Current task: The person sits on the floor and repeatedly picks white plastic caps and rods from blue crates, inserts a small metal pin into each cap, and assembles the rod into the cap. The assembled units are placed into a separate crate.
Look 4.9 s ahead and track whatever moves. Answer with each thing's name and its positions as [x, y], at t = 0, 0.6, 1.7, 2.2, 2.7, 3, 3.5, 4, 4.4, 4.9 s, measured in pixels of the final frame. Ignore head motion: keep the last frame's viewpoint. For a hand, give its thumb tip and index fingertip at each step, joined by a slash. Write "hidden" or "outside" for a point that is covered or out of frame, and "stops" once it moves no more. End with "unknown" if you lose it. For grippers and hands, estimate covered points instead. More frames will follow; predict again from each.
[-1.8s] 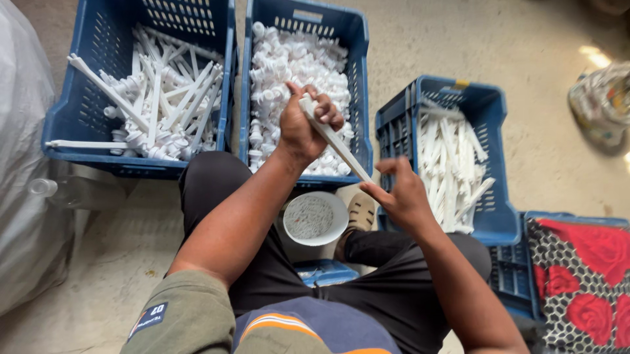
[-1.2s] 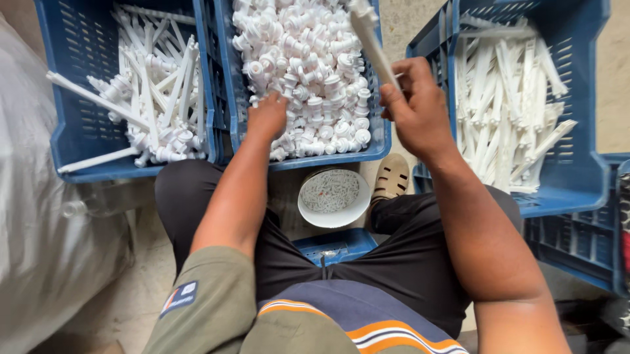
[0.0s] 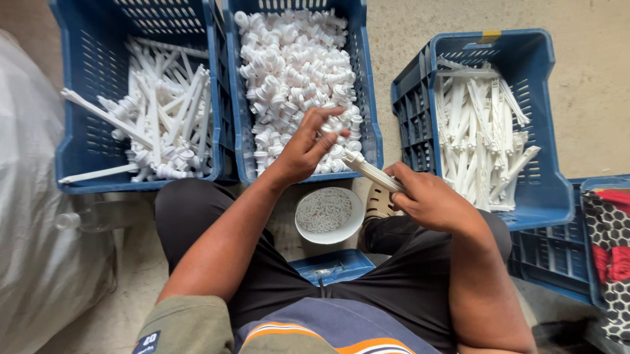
white plastic rod: [379, 177] [378, 169] [362, 165] [358, 159] [385, 184] [385, 184] [385, 181] [389, 184] [360, 152] [355, 145]
white plastic cap: [333, 126] [337, 149] [350, 156] [342, 155] [347, 149] [351, 150] [355, 147] stops
left hand: [336, 140]/[337, 116] [348, 162]/[353, 137] [353, 165]/[350, 147] [344, 165]/[343, 148] [347, 159]/[345, 143] [347, 158]/[346, 140] [350, 155]/[350, 136] [352, 156]/[350, 140] stops
right hand: [394, 196]/[386, 174] [378, 181]/[382, 169] [355, 171]/[357, 152] [355, 168]/[356, 154] [350, 226]/[348, 221] [331, 225]/[331, 224] [332, 226]/[332, 224] [330, 236]/[322, 230] [344, 160]/[346, 159] [340, 153]/[343, 157]

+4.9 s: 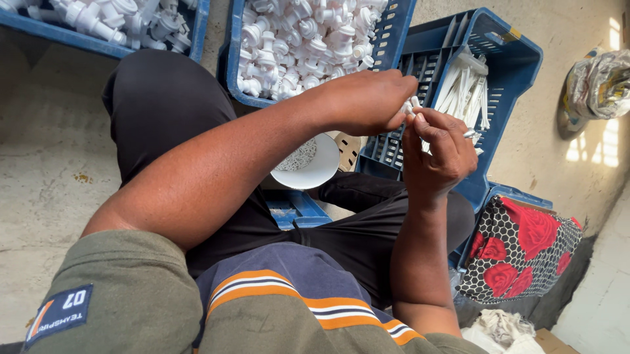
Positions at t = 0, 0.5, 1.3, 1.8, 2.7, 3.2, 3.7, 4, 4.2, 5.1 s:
white plastic rod: [413, 108] [416, 102] [427, 126] [428, 126] [429, 129] [398, 12] hidden hidden hidden hidden
white plastic cap: [407, 105] [410, 110] [415, 118] [417, 120] [415, 123] outside outside stops
small metal pin: [412, 114] [412, 121] [411, 131] [412, 131] hidden hidden hidden hidden hidden hidden
left hand: [405, 118]/[401, 98] [404, 118]/[402, 97] [406, 123]/[431, 93] [410, 125]/[433, 95] [412, 125]/[433, 99] [304, 1]/outside outside outside [330, 28]/outside [350, 62]/[337, 20]
right hand: [408, 113]/[416, 123] [407, 108]/[410, 117] [392, 132]/[423, 119] [395, 138]/[429, 112] [410, 129]/[426, 120] [436, 117]/[478, 88] [451, 119]/[451, 113] [459, 136]/[457, 132] [430, 139]/[438, 124] [537, 95]/[544, 110]

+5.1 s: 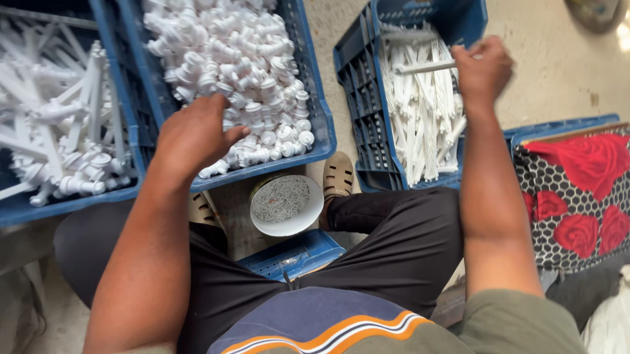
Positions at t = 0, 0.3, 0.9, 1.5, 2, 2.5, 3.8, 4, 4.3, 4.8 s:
white plastic rod: [433, 67] [348, 91] [319, 135] [316, 127] [323, 115] [330, 112] [315, 155] [312, 155] [314, 159] [310, 163]
white plastic cap: hidden hidden hidden hidden hidden hidden [268, 139] [270, 145] [270, 146] [277, 149]
left hand: [244, 133]/[219, 107] [248, 93]/[235, 60] [238, 110]/[237, 102] [217, 132]/[217, 130] [256, 153]/[250, 131] [253, 143]/[267, 128] [286, 156]/[277, 128] [289, 160]/[283, 130] [291, 156]/[285, 136] [294, 156]/[285, 138]
right hand: [459, 45]/[475, 54] [421, 110]/[441, 124] [332, 159]/[337, 142] [330, 152]/[339, 136] [335, 143]/[346, 129] [338, 140]/[351, 129] [315, 172]/[318, 151] [311, 173]/[312, 150] [311, 178]/[311, 157] [299, 170]/[299, 132]

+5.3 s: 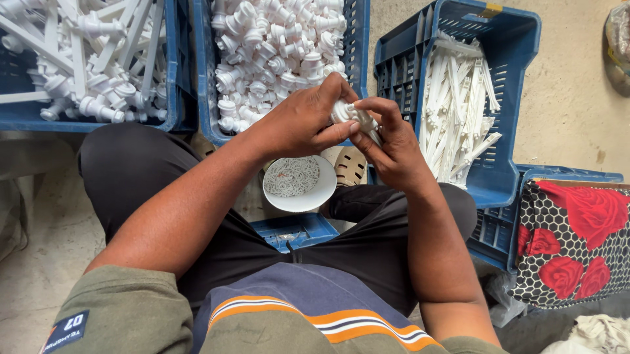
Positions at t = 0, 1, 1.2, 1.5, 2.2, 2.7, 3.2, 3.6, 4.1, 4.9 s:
white plastic rod: [372, 132] [369, 128] [371, 131] [376, 141] [383, 155] [391, 156] [386, 156] [378, 141] [372, 111] [371, 106]
white plastic cap: [344, 113] [346, 113] [348, 112] [349, 106] [356, 107] [362, 106] stops
small metal pin: hidden hidden hidden hidden hidden hidden [378, 125] [370, 117] [359, 119] [358, 116]
left hand: [357, 126]/[344, 96] [352, 122]/[352, 96] [352, 123]/[350, 101] [352, 119]/[351, 97] [357, 117]/[358, 92] [361, 120]/[362, 96] [362, 123]/[360, 97] [366, 124]/[357, 99] [363, 124]/[359, 95] [365, 123]/[360, 93]
right hand: [351, 133]/[360, 104] [353, 128]/[368, 117] [350, 126]/[367, 115] [370, 175]/[374, 165] [301, 197]/[298, 194] [317, 194]/[316, 197] [386, 136]/[387, 121] [379, 123]/[388, 114] [356, 120]/[363, 128] [354, 116]/[359, 121]

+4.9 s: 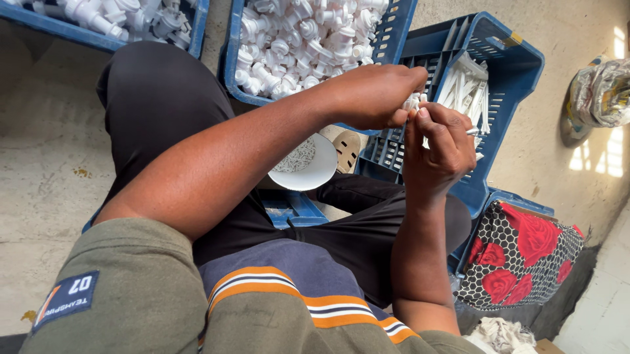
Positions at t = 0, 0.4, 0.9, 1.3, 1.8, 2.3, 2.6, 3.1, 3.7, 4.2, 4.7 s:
white plastic rod: [419, 104] [422, 105] [428, 119] [426, 124] [417, 123] [401, 140] [407, 143] [410, 94] outside outside outside
white plastic cap: [409, 102] [410, 104] [416, 113] [412, 118] [403, 113] [383, 129] [389, 134] [354, 50] outside outside outside
small metal pin: [416, 110] [418, 110] [418, 124] [415, 126] hidden hidden hidden hidden hidden hidden hidden
left hand: [408, 119]/[412, 88] [408, 121]/[410, 89] [415, 128]/[420, 99] [403, 131]/[421, 99] [390, 125]/[416, 96] [377, 146]/[409, 120] [380, 153]/[410, 124] [352, 72]/[370, 35] outside [309, 48]/[302, 10] [301, 19]/[304, 11]
right hand: [411, 109]/[417, 115] [412, 115]/[420, 116] [415, 128]/[414, 114] [413, 129]/[417, 118] [402, 121]/[411, 113] [387, 137]/[414, 120] [388, 140]/[410, 127] [405, 130]/[458, 97] [464, 124]/[456, 122] [414, 141]/[418, 125] [425, 129]/[429, 130]

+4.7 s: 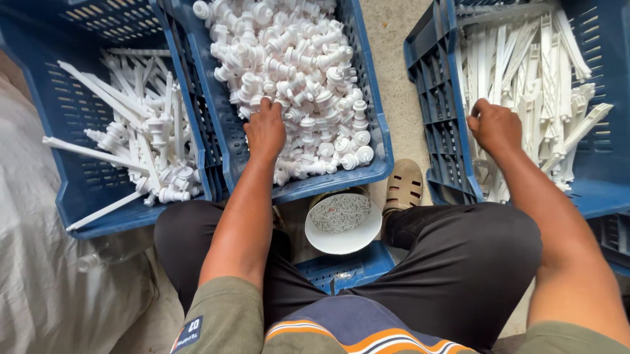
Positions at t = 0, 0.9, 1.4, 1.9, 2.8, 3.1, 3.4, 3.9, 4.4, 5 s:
white plastic rod: hidden [616, 165] [366, 212] [346, 187] [350, 198] [344, 197] [344, 196] [344, 195] [349, 203] [366, 232]
white plastic cap: hidden [268, 83] [225, 185] [281, 194] [310, 198] [309, 195] [311, 194] [311, 201] [310, 196] [313, 194]
left hand: [276, 120]/[277, 111] [284, 88]/[267, 70] [252, 188]/[231, 165] [303, 209]/[292, 177] [327, 209]/[327, 184] [325, 207]/[317, 182] [325, 210]/[315, 179] [323, 210]/[315, 184] [321, 207]/[313, 181] [323, 213]/[316, 181]
right hand: [470, 119]/[478, 117] [601, 284]/[570, 208] [374, 195]/[342, 196] [353, 205]/[352, 180] [340, 209]/[347, 202] [335, 207]/[331, 177] [336, 206]/[331, 180] [336, 206]/[332, 185] [338, 200]/[346, 181] [339, 202]/[351, 189]

